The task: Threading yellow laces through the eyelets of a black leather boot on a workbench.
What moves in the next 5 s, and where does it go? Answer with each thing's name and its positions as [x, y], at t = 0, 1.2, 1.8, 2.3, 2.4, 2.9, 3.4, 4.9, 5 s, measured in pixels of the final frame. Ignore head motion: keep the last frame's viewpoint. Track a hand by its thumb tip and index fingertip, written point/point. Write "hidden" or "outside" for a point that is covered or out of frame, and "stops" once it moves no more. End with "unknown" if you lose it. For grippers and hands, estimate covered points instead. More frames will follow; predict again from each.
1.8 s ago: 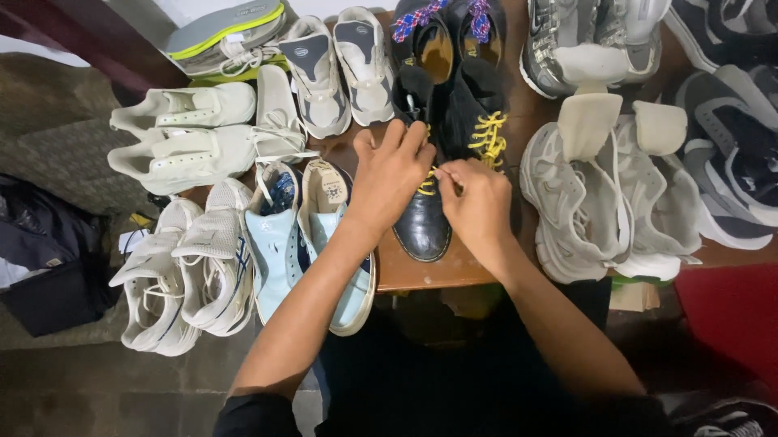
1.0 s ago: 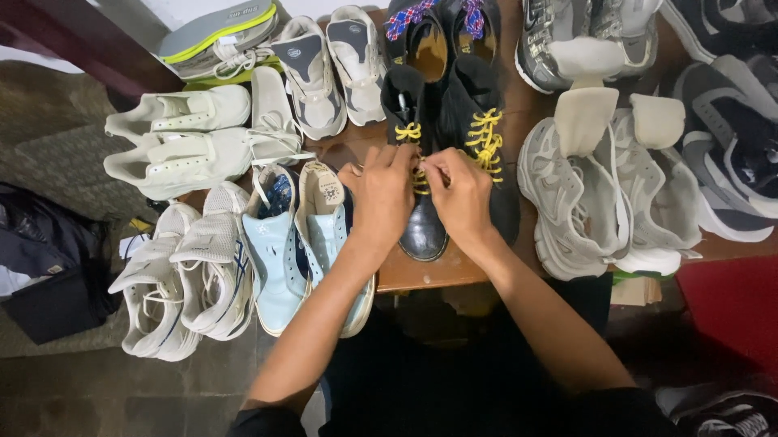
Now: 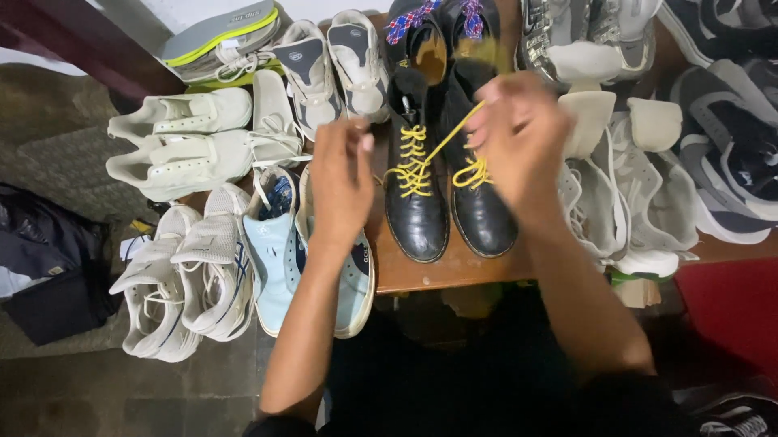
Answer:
yellow boot lace: [416, 168] [416, 169] [410, 159] [409, 160] [408, 158] [407, 156] [401, 147] [414, 163] [415, 161]
left hand: [367, 140]/[368, 124] [403, 167]/[405, 165] [393, 166]/[394, 161] [391, 166]/[385, 167] [390, 166]/[384, 167] [395, 156]/[393, 157] [368, 126]/[381, 132] [406, 115]/[426, 109] [406, 135]/[418, 124]
right hand: [489, 93]/[477, 102] [478, 145]/[464, 153] [407, 171]/[421, 181] [403, 171]/[422, 187] [402, 170]/[421, 187] [392, 166]/[417, 179] [399, 156]/[400, 161] [421, 134]/[421, 159] [427, 127]/[424, 155]

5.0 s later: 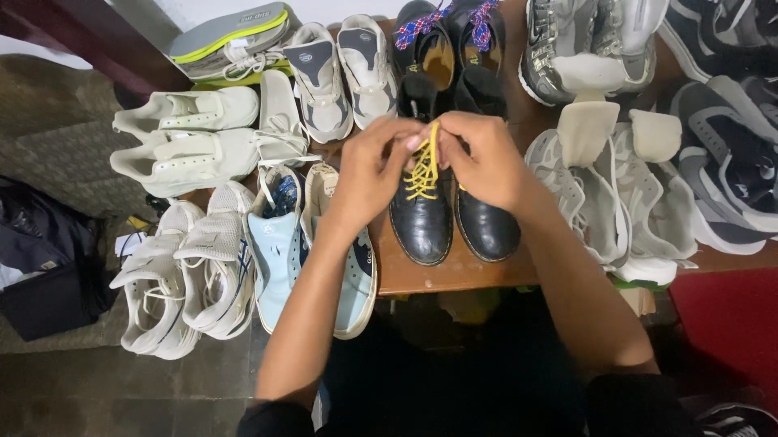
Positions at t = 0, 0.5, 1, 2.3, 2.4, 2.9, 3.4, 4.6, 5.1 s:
left hand: [417, 138]/[428, 128] [416, 158]/[425, 154] [340, 193]/[340, 198] [376, 166]/[379, 182] [372, 158]/[381, 175] [413, 164]/[416, 151] [398, 158]/[401, 146] [420, 175]/[428, 161] [418, 166]/[419, 161]
right hand: [437, 131]/[433, 159] [434, 155]/[425, 169] [500, 167]/[500, 150] [452, 165]/[460, 173] [443, 164]/[446, 169] [427, 169]/[426, 164] [425, 164]/[419, 156] [421, 166]/[419, 155] [422, 163]/[418, 162]

